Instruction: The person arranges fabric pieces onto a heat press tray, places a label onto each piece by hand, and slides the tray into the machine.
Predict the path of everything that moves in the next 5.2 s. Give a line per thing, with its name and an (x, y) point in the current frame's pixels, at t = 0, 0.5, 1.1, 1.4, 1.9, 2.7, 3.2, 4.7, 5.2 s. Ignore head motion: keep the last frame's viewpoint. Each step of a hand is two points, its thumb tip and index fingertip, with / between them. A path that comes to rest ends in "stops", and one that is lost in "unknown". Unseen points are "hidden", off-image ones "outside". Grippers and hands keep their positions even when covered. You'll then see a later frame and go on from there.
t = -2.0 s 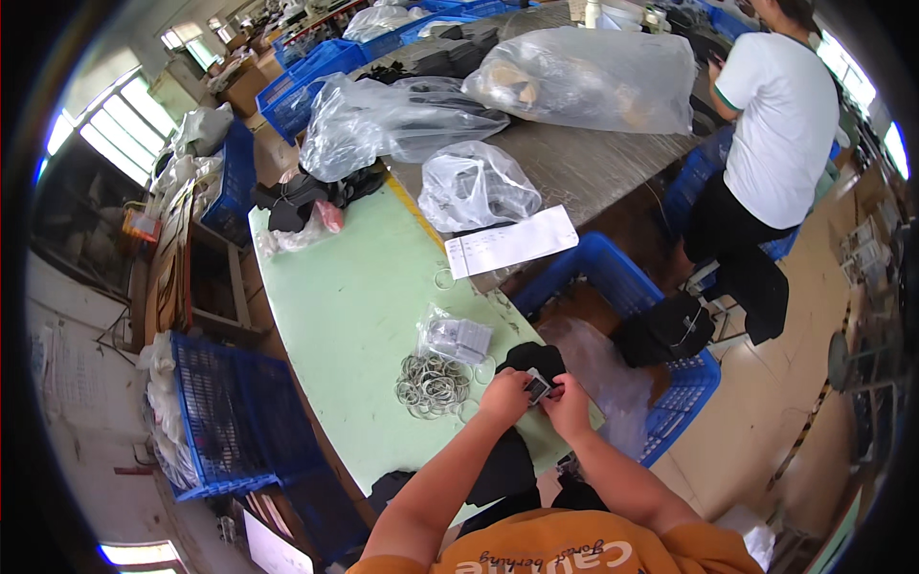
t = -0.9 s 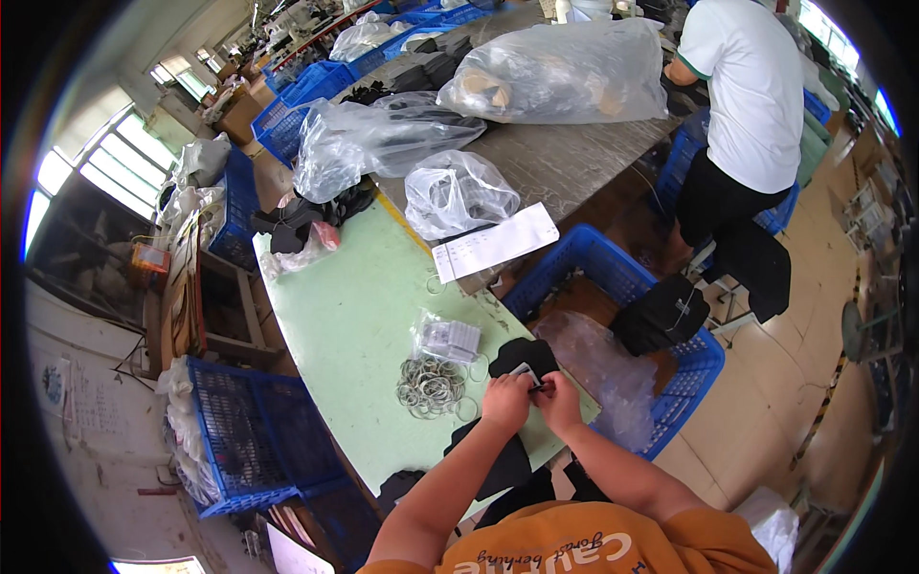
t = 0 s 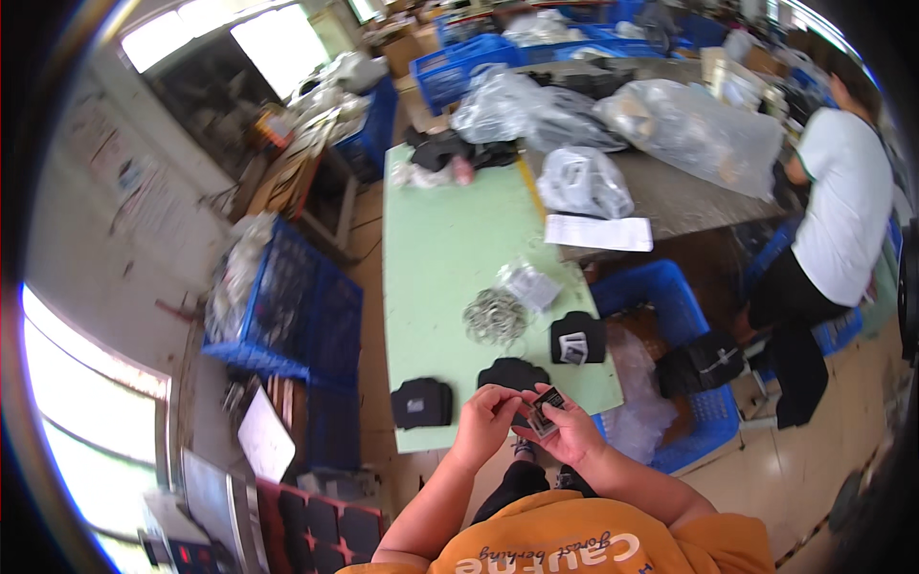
stack of labels: (546, 412) (445, 501) (413, 522) (411, 520) (410, 517) (404, 516) (398, 519) (398, 522) (407, 521)
left hand: (519, 400)/(521, 398) (421, 502)/(419, 501) (370, 531)/(372, 530) (369, 529)/(370, 527) (368, 532)/(370, 531) (369, 533)/(370, 530) (368, 532)/(370, 530) (371, 531)/(371, 531) (385, 558)/(383, 557)
right hand: (547, 406)/(541, 387) (443, 496)/(438, 493) (405, 513)/(398, 512) (401, 512)/(395, 513) (399, 510)/(395, 513) (395, 510)/(390, 514) (387, 513)/(384, 517) (386, 516)/(383, 520) (403, 519)/(395, 519)

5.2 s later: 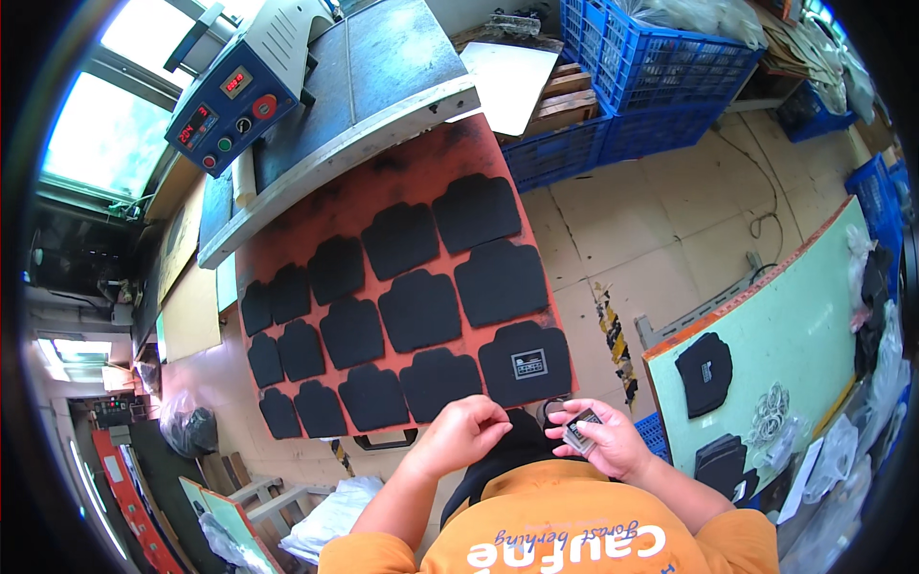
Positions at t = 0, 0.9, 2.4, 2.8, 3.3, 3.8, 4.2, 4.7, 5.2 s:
stack of labels: (580, 432) (578, 387) hidden (584, 396) (588, 414) (574, 395) (573, 392) (572, 392) (565, 422)
left hand: (504, 421)/(502, 415) (442, 369)/(475, 399) (456, 372)/(483, 403) (478, 392)/(493, 417) (470, 398)/(490, 423) (431, 371)/(466, 403) (433, 369)/(469, 403) (437, 368)/(469, 402) (522, 422)/(519, 419)
right hand: (580, 424)/(567, 404) (578, 380)/(562, 358) unknown

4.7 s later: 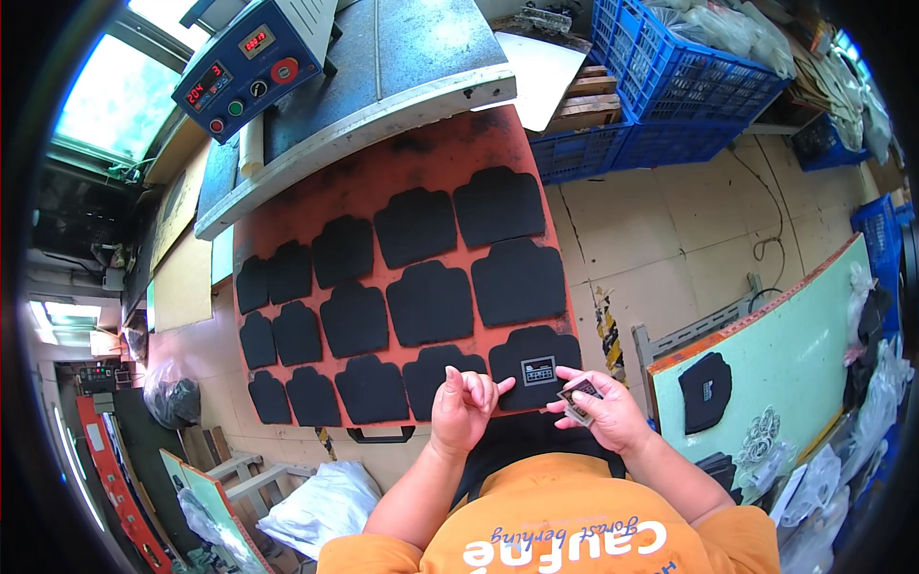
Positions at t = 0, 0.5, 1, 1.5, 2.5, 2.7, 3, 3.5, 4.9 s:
stack of labels: (580, 400) (571, 430) (547, 433) (572, 372) (570, 359) (570, 359) (567, 356) (558, 342) (543, 377)
logo transfer label: hidden hidden (542, 429) (523, 289) (523, 284) (523, 283) (524, 284) hidden (520, 277)
left hand: (446, 365)/(477, 403) (529, 427)/(526, 424) (524, 422)/(522, 419) (513, 285)/(509, 283) stops
right hand: (577, 393)/(567, 385) (570, 422)/(563, 416) (546, 443)/(547, 444) (571, 353)/(559, 337) (570, 338)/(558, 318) (570, 337)/(558, 317) (568, 332)/(556, 315) (559, 321)/(545, 304) (537, 366)/(533, 363)

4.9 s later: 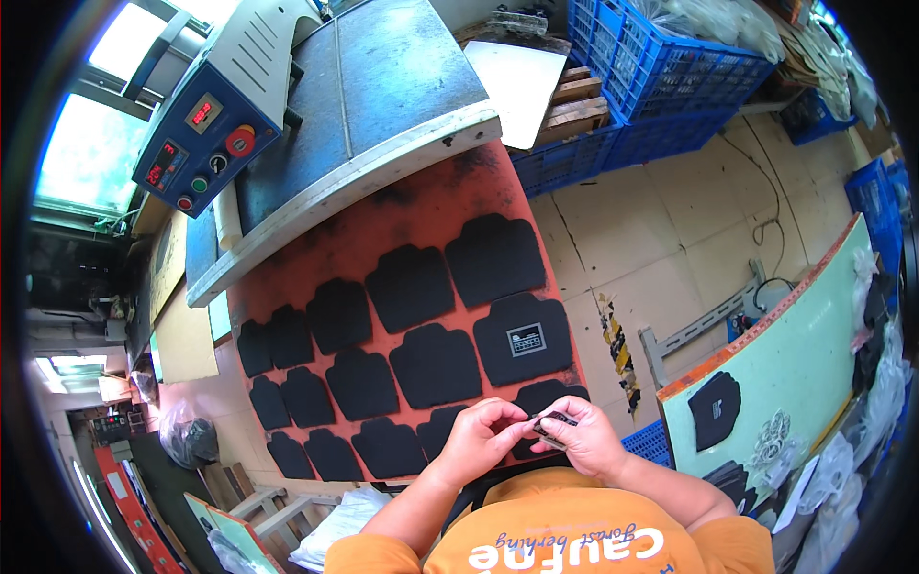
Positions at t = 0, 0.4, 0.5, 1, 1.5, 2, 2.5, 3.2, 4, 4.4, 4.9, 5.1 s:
stack of labels: (554, 429) (548, 425) (557, 423) (573, 359) (553, 332) (552, 330) (540, 323) (515, 359) (467, 346) (466, 346) (458, 340) (455, 337)
logo transfer label: hidden (534, 420) (521, 388) (489, 278) (500, 263) stops
left hand: (529, 425)/(525, 418) (521, 417)/(517, 415) (499, 388)/(498, 387) (474, 272)/(474, 271) (485, 253)/(484, 249) (483, 255)/(484, 253) (481, 254)/(485, 255) (491, 352)/(484, 344) (407, 286)/(407, 281) unknown
right hand: (548, 419)/(543, 416) (542, 417)/(538, 413) (551, 405)/(544, 401) (571, 335)/(561, 320) (552, 307)/(539, 287) (553, 307)/(540, 287) (540, 298)/(527, 279) (511, 342)/(506, 335) (462, 323)/(451, 312) (462, 324)/(450, 312) (455, 320)/(441, 307) (452, 316)/(438, 302)

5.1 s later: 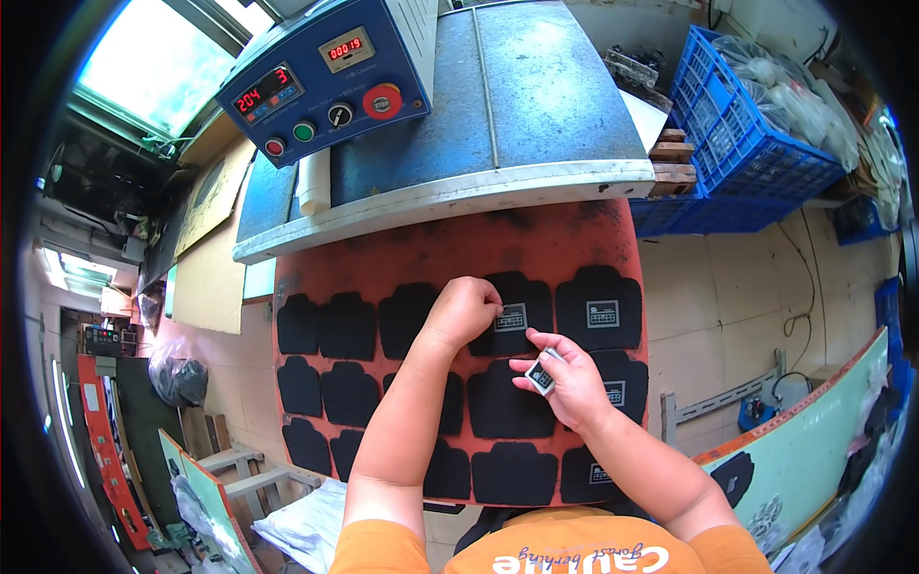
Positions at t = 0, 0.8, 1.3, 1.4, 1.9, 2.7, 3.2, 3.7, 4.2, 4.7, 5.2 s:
stack of labels: (541, 375) (638, 357) (637, 350) (638, 350) (634, 366) (628, 394) (586, 469) (567, 492) (552, 467) stops
logo transfer label: hidden hidden hidden hidden hidden hidden (577, 462) (512, 409) (517, 397) stops
left hand: (499, 309)/(496, 303) (538, 322)/(534, 321) (509, 293)/(546, 329) (509, 294)/(547, 330) (510, 296)/(546, 331) (560, 354)/(564, 368) (564, 458)/(564, 453) (500, 401)/(498, 397) (509, 388)/(507, 381) stops
right hand: (545, 354)/(533, 337) (644, 334)/(637, 318) (646, 326)/(638, 309) (644, 327)/(636, 309) unknown

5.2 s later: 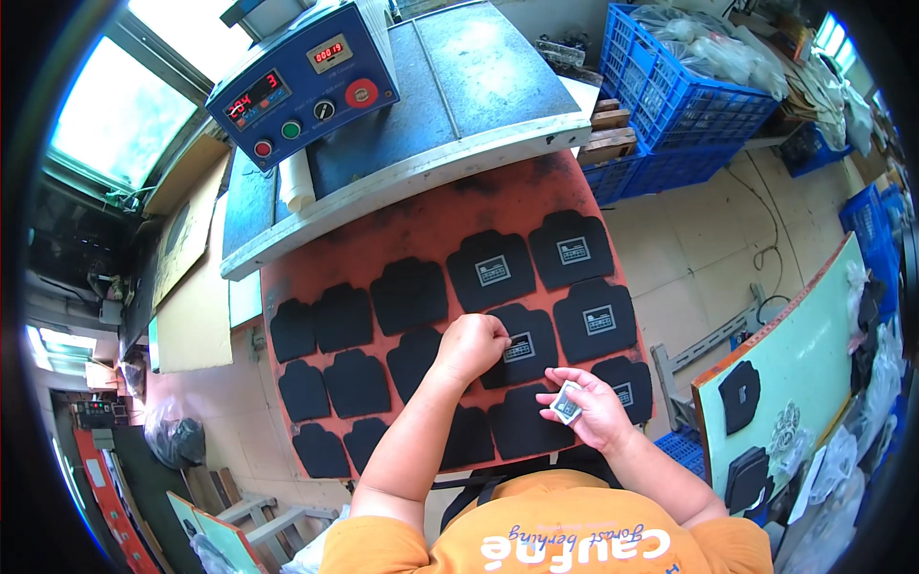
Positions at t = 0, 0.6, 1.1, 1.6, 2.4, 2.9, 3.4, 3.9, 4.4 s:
stack of labels: (566, 406) (551, 393) (555, 408) (550, 451) (572, 468) (571, 469) (569, 462) stops
logo transfer label: hidden hidden hidden (542, 440) (533, 416) stops
left hand: (508, 342)/(503, 337) (507, 343)/(503, 337) (519, 374)/(512, 365) (530, 435)/(528, 435) (520, 408)/(520, 405) stops
right hand: (570, 385)/(555, 371) (555, 371)/(540, 358) (557, 390)/(549, 375) (557, 439)/(552, 434) (572, 450)/(562, 439) (570, 450)/(559, 438) (568, 445)/(559, 432) stops

